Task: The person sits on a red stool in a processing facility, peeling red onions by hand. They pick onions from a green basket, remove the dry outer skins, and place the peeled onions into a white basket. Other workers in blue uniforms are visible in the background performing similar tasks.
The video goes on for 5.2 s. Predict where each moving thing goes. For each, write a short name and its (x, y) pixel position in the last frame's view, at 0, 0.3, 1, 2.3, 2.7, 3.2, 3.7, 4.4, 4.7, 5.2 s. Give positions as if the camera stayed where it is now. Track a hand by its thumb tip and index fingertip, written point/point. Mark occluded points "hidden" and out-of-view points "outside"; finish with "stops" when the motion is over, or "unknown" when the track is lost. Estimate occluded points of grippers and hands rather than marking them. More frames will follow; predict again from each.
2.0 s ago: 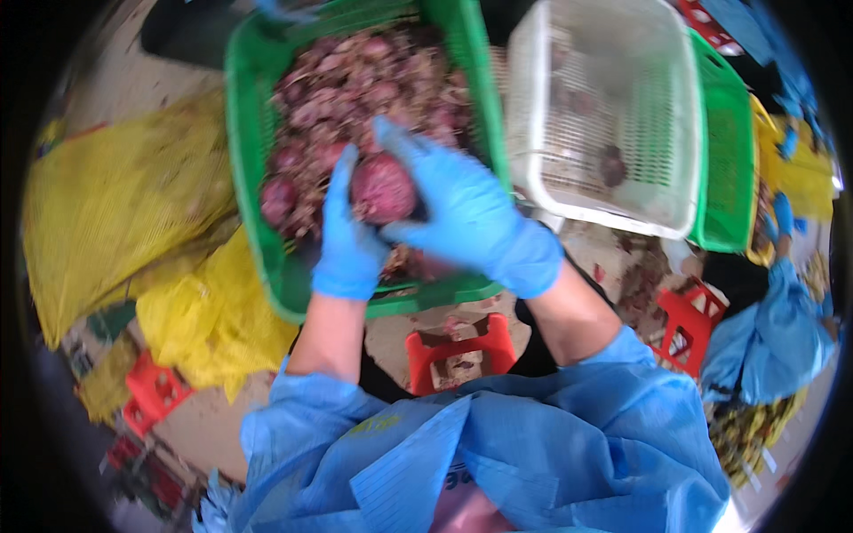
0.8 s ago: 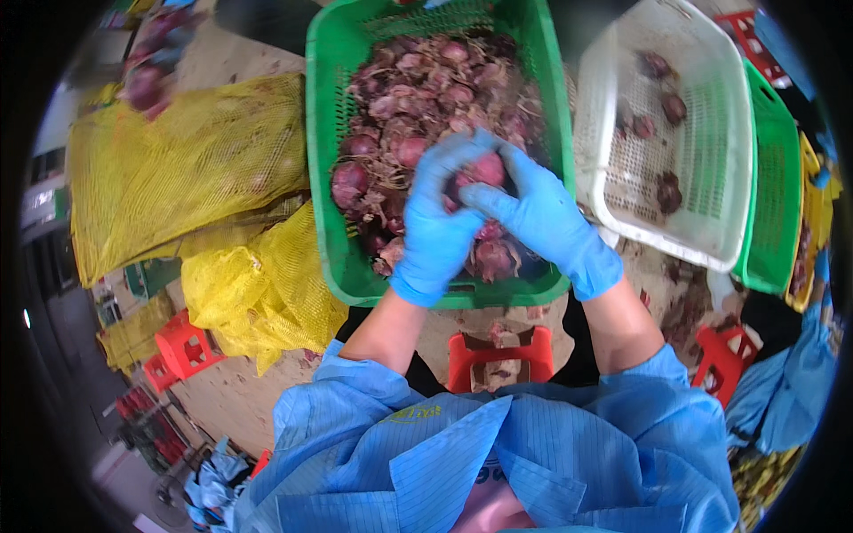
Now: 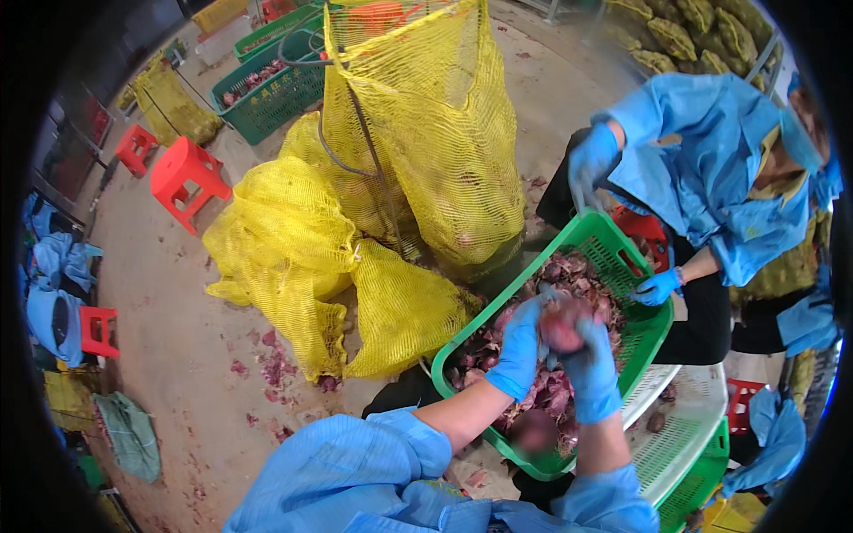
shiny peeled red onion: (565, 324) outside hidden hidden hidden hidden hidden hidden hidden hidden
left hand: (540, 304)/(554, 301) (530, 291)/(549, 288) (522, 291)/(544, 284) (594, 366)/(597, 362) (611, 379)/(610, 376) (606, 377)/(605, 370) (589, 361)/(586, 362) stops
right hand: (591, 321)/(562, 304) outside (538, 417)/(543, 413) (619, 392)/(608, 375) (608, 399)/(626, 376) (603, 400)/(627, 376) (599, 402)/(629, 374) (600, 394)/(611, 391) (604, 391)/(611, 390) (597, 391)/(603, 392)

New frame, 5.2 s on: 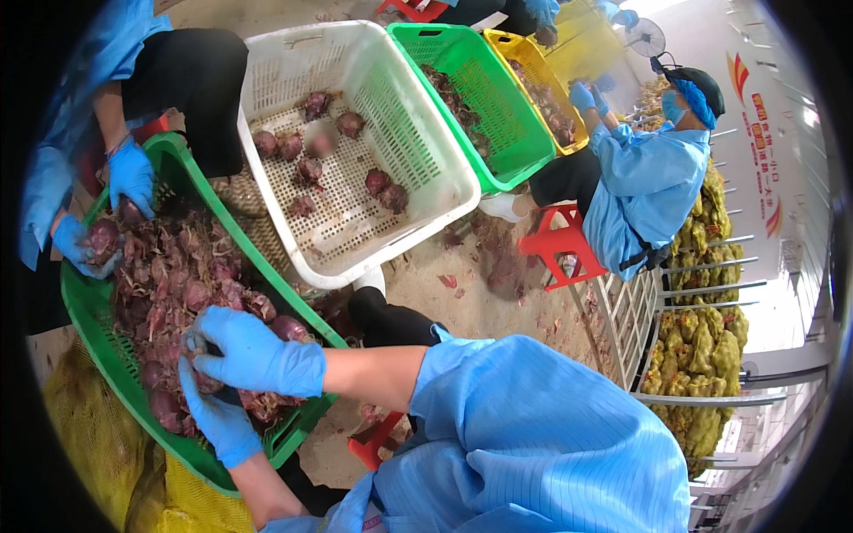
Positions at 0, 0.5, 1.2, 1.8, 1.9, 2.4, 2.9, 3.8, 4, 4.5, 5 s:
large red onion with dry skin: (207, 365) (200, 366) (208, 360) (207, 365) (210, 362) (213, 354) (210, 367) (203, 345) (217, 335) (227, 344) (204, 348)
left hand: (179, 367)/(192, 341) (186, 372)/(200, 344) (193, 364)/(209, 348) (191, 357)/(208, 350) (195, 357)/(211, 347) (185, 361)/(194, 336) (160, 376)/(174, 344) (169, 359)/(185, 325) (185, 350)/(194, 332) (189, 345)/(214, 317) (183, 361)/(191, 326)
right hand: (203, 364)/(206, 345) (202, 378)/(205, 362) (212, 374)/(212, 355) (209, 381)/(206, 363) (212, 377)/(211, 359) (212, 372)/(205, 320) (213, 394)/(195, 330) (218, 359)/(200, 305) (217, 366)/(201, 297) (218, 305)/(217, 306) (203, 302)/(199, 305)

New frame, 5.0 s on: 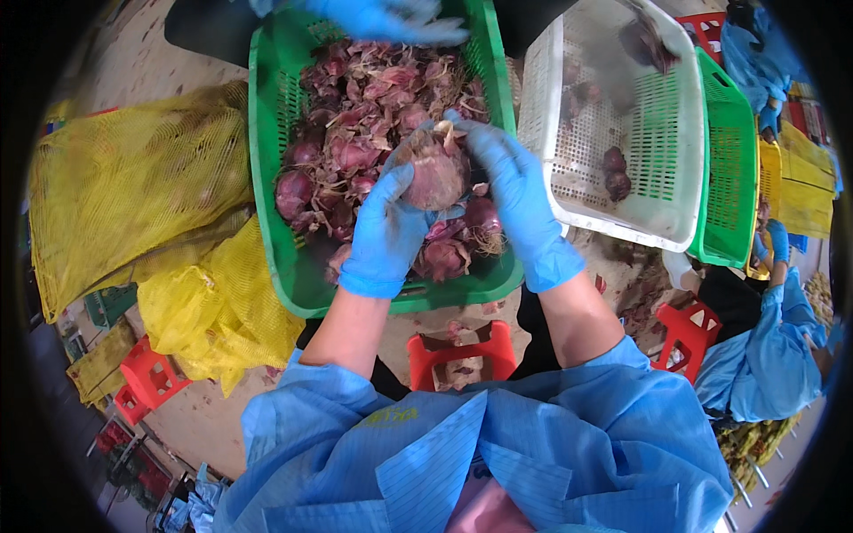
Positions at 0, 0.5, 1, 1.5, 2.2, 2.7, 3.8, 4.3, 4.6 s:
large red onion with dry skin: (432, 169) (448, 184) (427, 189) (412, 199) (417, 185) (427, 172) (414, 179) stops
left hand: (398, 162)/(428, 140) (407, 162)/(437, 140) (391, 169)/(417, 153) (378, 168)/(409, 154) (379, 160)/(424, 140) (391, 163)/(397, 149) (380, 156)/(420, 155) stops
right hand: (478, 132)/(458, 130) (473, 152)/(469, 144) (479, 133)/(467, 134) (499, 125)/(486, 123) (500, 127)/(477, 116) (422, 207)/(465, 108) (424, 198)/(445, 121) stops

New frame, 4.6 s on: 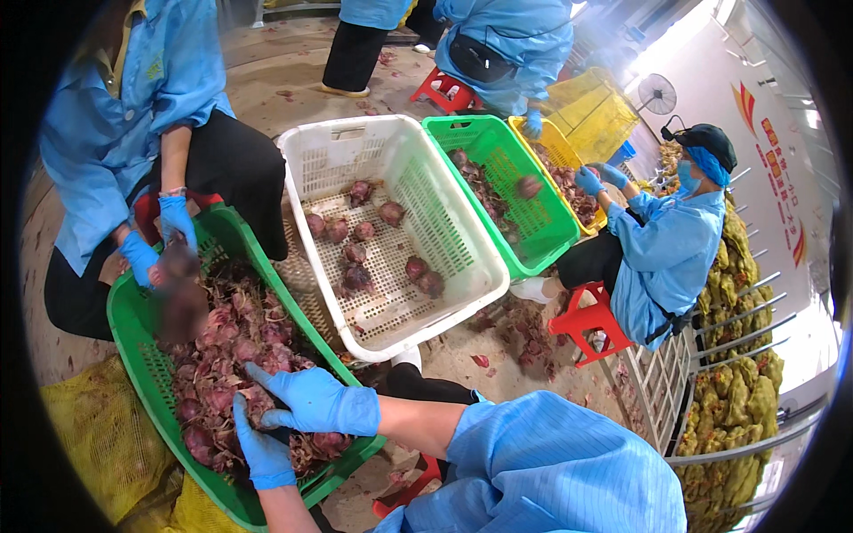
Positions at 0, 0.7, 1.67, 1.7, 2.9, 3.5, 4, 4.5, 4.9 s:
large red onion with dry skin: (260, 405) (263, 408) (268, 406) (265, 410) (255, 402) (245, 400) (231, 417) (234, 420) (276, 410)
left hand: (234, 399)/(258, 384) (233, 398)/(258, 379) (237, 397)/(256, 382) (237, 397)/(256, 383) (230, 404)/(241, 381) (236, 404)/(228, 380) (194, 417)/(220, 385) (189, 411)/(229, 377) (244, 406)/(259, 384)
right hand: (270, 420)/(253, 359) (272, 406)/(253, 360) (268, 412)/(255, 395) (266, 413)/(255, 397) (267, 381)/(278, 366) (265, 400)/(271, 419) (282, 397)/(293, 394) (272, 371)/(265, 337) (266, 382)/(253, 374)

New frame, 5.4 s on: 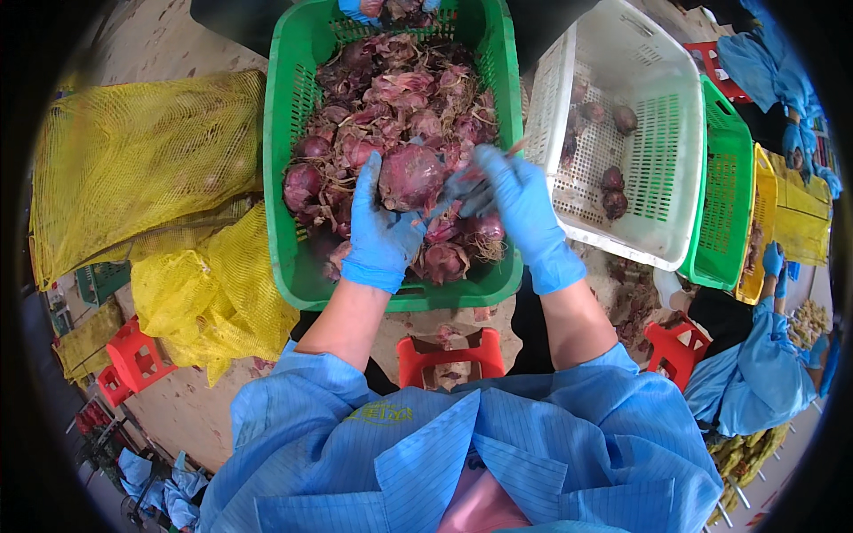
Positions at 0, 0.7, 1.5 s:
large red onion with dry skin: (411, 177) (366, 169) (432, 188)
left hand: (369, 158)/(413, 145) (329, 151)/(387, 136) (392, 163)/(420, 154)
right hand: (480, 151)/(466, 173) (444, 218)/(457, 214) (480, 163)/(468, 156)

